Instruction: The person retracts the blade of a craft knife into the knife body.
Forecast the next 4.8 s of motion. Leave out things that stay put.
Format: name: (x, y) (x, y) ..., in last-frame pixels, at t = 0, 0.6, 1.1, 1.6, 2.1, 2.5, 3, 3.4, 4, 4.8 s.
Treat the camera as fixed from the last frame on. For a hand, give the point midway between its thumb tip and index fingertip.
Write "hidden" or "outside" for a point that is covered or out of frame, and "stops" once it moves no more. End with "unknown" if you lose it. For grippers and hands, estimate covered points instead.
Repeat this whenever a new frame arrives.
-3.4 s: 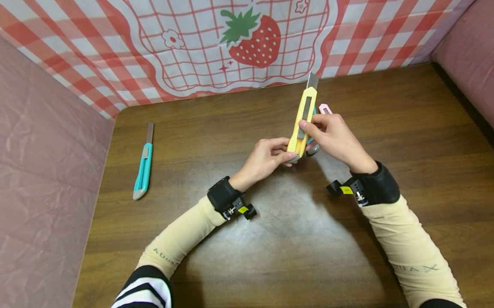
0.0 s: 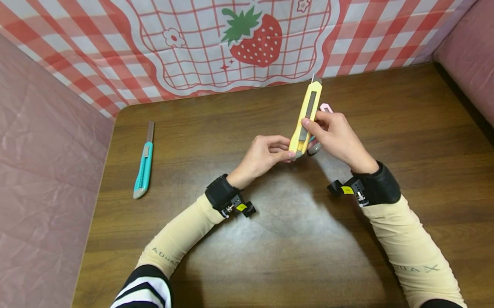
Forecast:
right hand: (305, 125) (303, 129) (301, 132) (301, 127) (302, 128) (302, 131) (303, 133) stops

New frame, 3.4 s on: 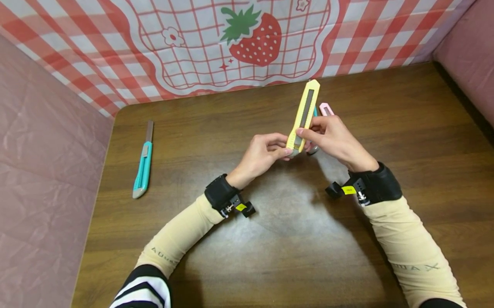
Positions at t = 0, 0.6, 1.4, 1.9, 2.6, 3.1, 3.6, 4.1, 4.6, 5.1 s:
yellow craft knife: (303, 118) (304, 119) (303, 118) (297, 118) (287, 127) (283, 126) (281, 128) (281, 129) (282, 128) (289, 125)
left hand: (297, 147) (295, 147) (296, 145) (296, 145) (287, 145) (285, 143) (285, 144) (286, 144) (285, 145) (275, 139)

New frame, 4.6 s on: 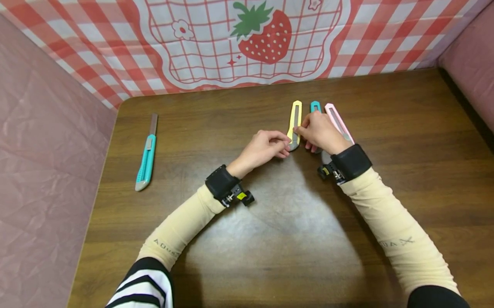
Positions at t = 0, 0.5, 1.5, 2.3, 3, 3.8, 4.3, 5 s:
yellow craft knife: (295, 126) (305, 123) stops
teal craft knife: (147, 163) (147, 163) (150, 161) (191, 141) (284, 148) (307, 143) (317, 138) (318, 141)
left hand: (292, 143) (283, 137) (158, 147) (201, 126) (294, 135) (303, 145) (308, 165) (309, 169)
right hand: (302, 132) (300, 136) (300, 142) (302, 143) (299, 138) (316, 126) (327, 119) (329, 120)

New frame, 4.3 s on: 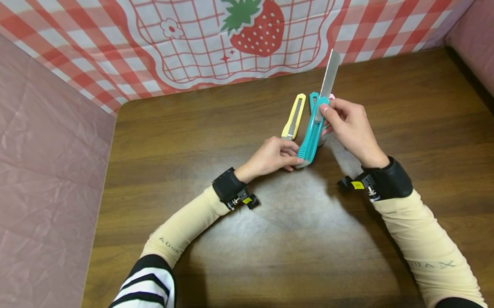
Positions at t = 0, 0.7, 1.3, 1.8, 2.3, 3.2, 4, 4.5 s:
left hand: (307, 160) (308, 165) (308, 166) (308, 168) (309, 164) (308, 171) (309, 170) (308, 164)
right hand: (324, 112) (326, 112) (325, 114) (324, 116) (324, 114) (318, 121) (317, 122) (317, 118)

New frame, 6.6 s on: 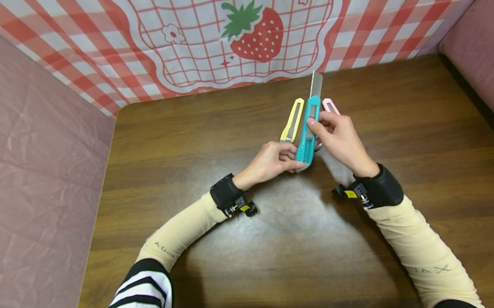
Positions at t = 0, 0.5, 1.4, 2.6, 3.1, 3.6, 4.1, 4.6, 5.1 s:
right hand: (311, 124) (312, 127) (307, 132) (307, 134) (307, 133) (305, 133) (306, 137) stops

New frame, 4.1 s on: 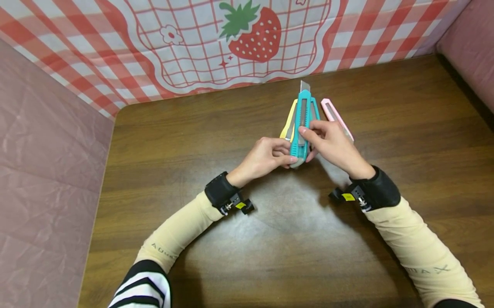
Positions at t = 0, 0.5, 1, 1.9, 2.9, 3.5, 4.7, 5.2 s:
right hand: (305, 136) (304, 138) (303, 139) (302, 135) (301, 140) (301, 137) (301, 138) (300, 146)

